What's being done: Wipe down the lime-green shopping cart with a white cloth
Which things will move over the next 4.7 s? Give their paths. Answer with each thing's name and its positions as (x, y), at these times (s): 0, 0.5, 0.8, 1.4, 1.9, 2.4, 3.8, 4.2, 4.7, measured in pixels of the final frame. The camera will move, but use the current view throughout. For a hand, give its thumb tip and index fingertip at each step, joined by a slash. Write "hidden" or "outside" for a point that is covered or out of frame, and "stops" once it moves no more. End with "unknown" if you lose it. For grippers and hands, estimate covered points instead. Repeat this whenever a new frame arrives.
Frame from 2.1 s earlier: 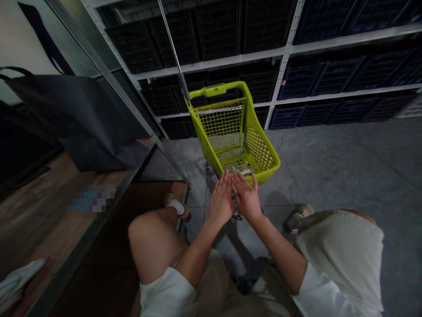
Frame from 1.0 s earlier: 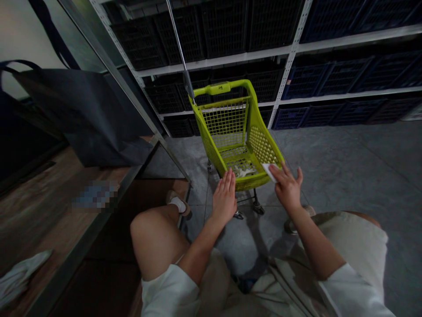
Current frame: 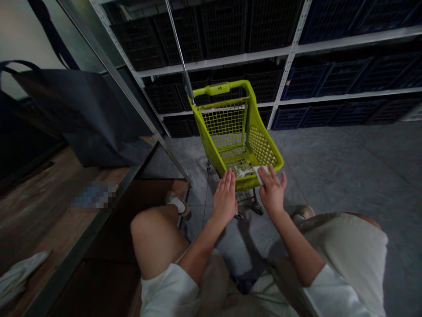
white cloth: (260, 173) (276, 168) (242, 175) (267, 170) (270, 169) (239, 174) (238, 175) (275, 166) (262, 172)
right hand: (263, 185)/(255, 170) (283, 180)/(274, 165) (249, 190)/(238, 174) (270, 182)/(262, 168) (277, 180)/(268, 167) (243, 191)/(232, 176) (243, 190)/(233, 175) (280, 179)/(272, 164) (274, 183)/(262, 167)

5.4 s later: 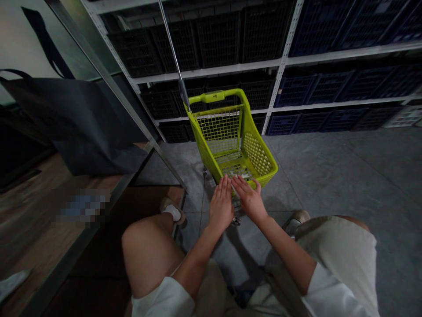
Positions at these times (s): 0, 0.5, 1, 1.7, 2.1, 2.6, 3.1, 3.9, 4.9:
white cloth: (233, 180) (256, 178) (264, 177) (255, 180) (235, 183) (272, 171) (245, 182) (253, 180) (265, 174)
right hand: (244, 195)/(231, 181) (260, 189)/(251, 175) (274, 188)/(262, 173) (268, 191)/(256, 177) (243, 195)/(233, 180) (280, 184)/(270, 169) (256, 194)/(245, 179) (265, 190)/(254, 176) (266, 186)/(259, 171)

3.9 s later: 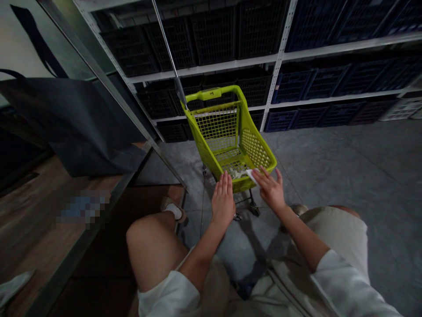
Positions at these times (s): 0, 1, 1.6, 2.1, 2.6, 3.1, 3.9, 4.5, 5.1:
white cloth: (252, 175) (264, 168) (269, 167) (246, 176) (234, 176) (266, 167) (257, 171) (272, 166) (254, 172)
right hand: (264, 185)/(253, 171) (265, 180)/(257, 166) (275, 178)/(267, 163) (259, 186)/(248, 172) (241, 191)/(231, 176) (271, 179)/(264, 164) (262, 183)/(253, 169) (278, 178)/(270, 164) (267, 181)/(255, 170)

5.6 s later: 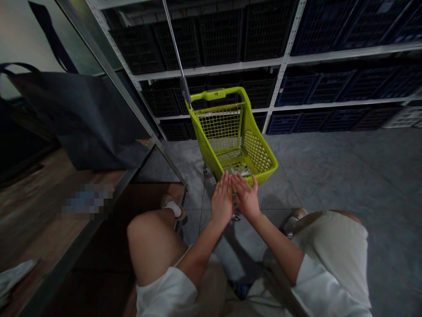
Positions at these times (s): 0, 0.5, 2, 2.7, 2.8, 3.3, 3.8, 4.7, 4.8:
lime-green shopping cart: (232, 141) (233, 140) (252, 147) (265, 147) (266, 147) (269, 148) stops
white cloth: (234, 178) (271, 168) (256, 165) (265, 165) (266, 165) (267, 166) (248, 180) (262, 170) (245, 181)
left hand: (228, 196)/(232, 175) (227, 197)/(233, 175) (221, 206)/(220, 180) (230, 208)/(232, 186) (232, 207)/(234, 186) (234, 206)/(237, 186) stops
right hand: (240, 191)/(230, 178) (285, 177)/(271, 166) (265, 177)/(253, 165) (274, 176)/(261, 164) (273, 178)/(262, 164) (278, 178)/(264, 165) (264, 189)/(249, 177) (270, 185)/(257, 170) (258, 194)/(244, 181)

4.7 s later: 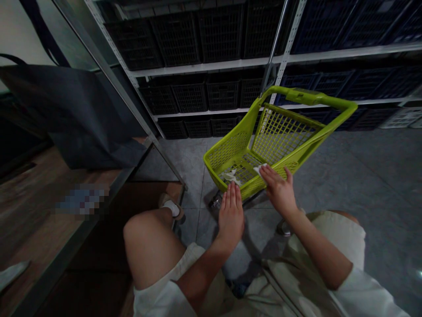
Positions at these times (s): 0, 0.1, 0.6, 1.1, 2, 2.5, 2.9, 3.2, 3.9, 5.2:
white cloth: (260, 170) (244, 181) (262, 169) (247, 180) (264, 168) (258, 173) (243, 183) (256, 175) (262, 171) (258, 174)
right hand: (269, 184)/(256, 170) (257, 194)/(242, 180) (271, 184)/(258, 170) (262, 186)/(247, 175) (272, 184)/(261, 167) (273, 183)/(258, 170) (252, 198)/(238, 184) (271, 184)/(257, 172) (274, 182)/(261, 168) (273, 186)/(259, 172)

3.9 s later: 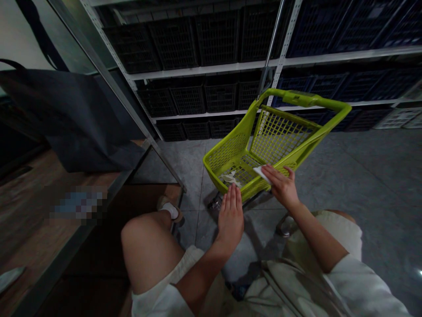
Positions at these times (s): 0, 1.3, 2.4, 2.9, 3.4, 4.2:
white cloth: (260, 172) (257, 175) (243, 185) (243, 184) (249, 180) (245, 184)
right hand: (272, 183)/(260, 169) (271, 187)/(258, 173) (259, 196)/(244, 185) (255, 198)/(239, 186) (263, 194)/(247, 180) (261, 194)/(246, 181)

